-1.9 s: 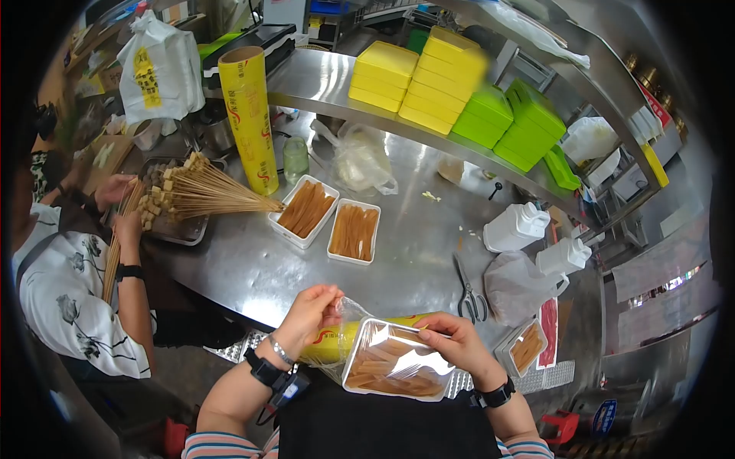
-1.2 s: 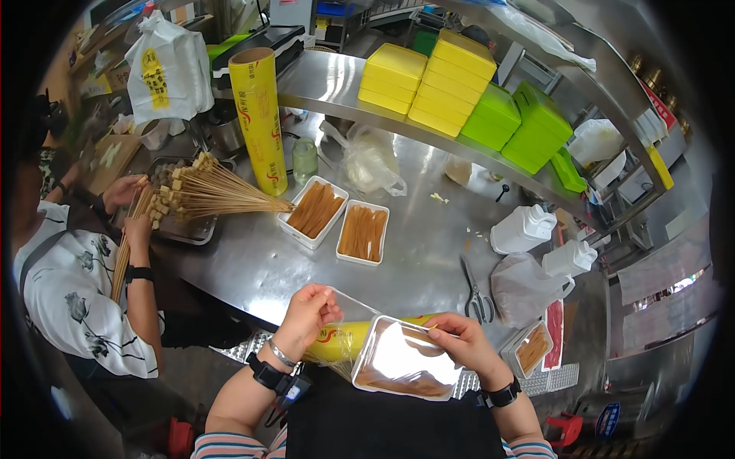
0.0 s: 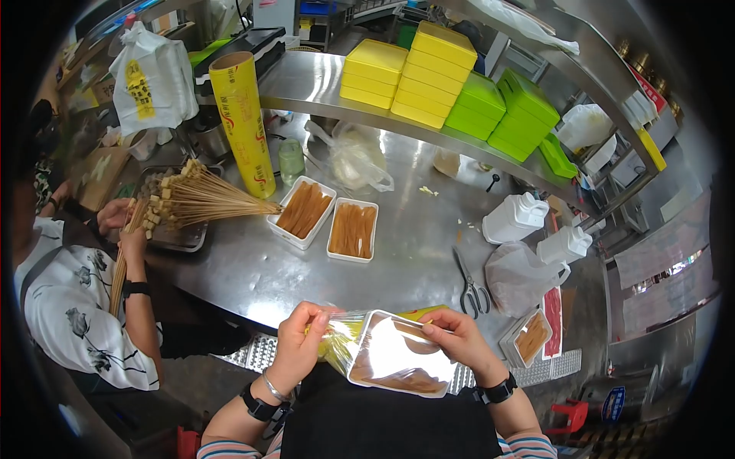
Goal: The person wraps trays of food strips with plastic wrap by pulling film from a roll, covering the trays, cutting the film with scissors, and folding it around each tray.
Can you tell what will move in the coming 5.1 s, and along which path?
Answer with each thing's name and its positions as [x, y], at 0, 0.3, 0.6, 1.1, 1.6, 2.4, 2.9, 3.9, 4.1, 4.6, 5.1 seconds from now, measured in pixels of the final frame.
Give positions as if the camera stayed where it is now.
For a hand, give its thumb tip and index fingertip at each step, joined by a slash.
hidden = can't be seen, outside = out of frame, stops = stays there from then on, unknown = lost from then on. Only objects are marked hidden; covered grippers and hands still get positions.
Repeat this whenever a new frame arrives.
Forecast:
white tray of brown food strips: [402, 355] [401, 351] [404, 354] [406, 354] [412, 347] [405, 348] [396, 348] [398, 350] [404, 329] [395, 322] [395, 285]
metal scissors: [470, 287] [470, 287] [470, 287] [470, 287] [470, 287] [470, 287] [469, 284] [460, 293] [458, 298] [477, 309] [511, 320]
clear plastic film sheet: [354, 334] [361, 325] [375, 336] [390, 349] [403, 344] [405, 346] [396, 348] [398, 350] [404, 329] [395, 322] [395, 287]
left hand: [325, 313]/[327, 317] [337, 290]/[341, 300] [365, 299]/[367, 308] [402, 337]/[406, 332] [363, 300]/[367, 285] [382, 318]/[390, 318] [365, 317]/[372, 317] [363, 329]/[371, 324] [368, 324]/[377, 322] [357, 291]/[364, 287] [349, 250]/[362, 251]
right hand: [425, 326]/[420, 322] [429, 324]/[423, 320] [432, 327]/[425, 324] [431, 327]/[424, 324] [437, 320]/[430, 318] [426, 320]/[421, 315] [466, 298]/[472, 291] [457, 313]/[475, 296] [463, 313]/[474, 298] [471, 314]/[478, 302] [506, 340]/[520, 315]

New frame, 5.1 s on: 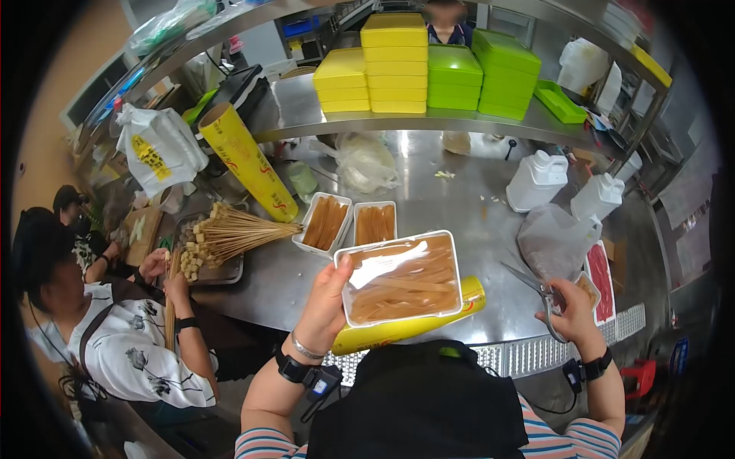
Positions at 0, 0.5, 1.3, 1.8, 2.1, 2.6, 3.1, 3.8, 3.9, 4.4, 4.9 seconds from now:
white tray of brown food strips: [400, 279] [400, 276] [400, 265] [378, 249] [344, 258] [357, 252] [379, 313] [399, 355] [401, 355] [390, 295] [413, 322]
metal scissors: [544, 293] [549, 304] [457, 316] [484, 275] [495, 256] [500, 267] stops
clear plastic film sheet: [400, 281] [399, 279] [402, 270] [380, 255] [353, 270] [375, 269] [414, 309] [409, 342] [411, 343] [390, 295] [413, 322]
left hand: [346, 254]/[363, 252] [344, 252]/[362, 251] [343, 239]/[366, 239] [310, 235]/[337, 228] [282, 249]/[307, 242] [295, 240]/[325, 235] [329, 279]/[336, 269] [367, 308]/[374, 298] [369, 306]/[376, 296] [346, 280]/[349, 270] [381, 286]/[387, 274]
right hand: [539, 315]/[550, 286] [543, 328]/[550, 293] [472, 330]/[464, 305] [423, 289]/[418, 263] [502, 268]/[504, 249] [420, 311]/[416, 301] [470, 276]/[475, 273] [416, 314]/[412, 304] [408, 303]/[405, 293] [427, 288]/[443, 290] [435, 288]/[450, 295]

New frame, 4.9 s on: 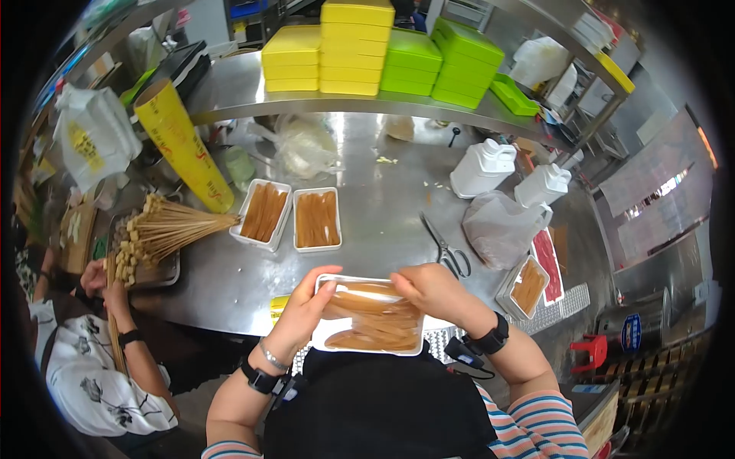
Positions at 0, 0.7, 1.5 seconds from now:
white tray of brown food strips: [369, 314] [394, 263] [408, 344]
clear plastic film sheet: [369, 314] [370, 272] [375, 340]
left hand: [332, 279]/[337, 265] [319, 292]/[321, 282] [328, 299]/[335, 297]
right hand: [390, 277]/[404, 283] [432, 233]/[428, 261] [421, 297]/[408, 299]

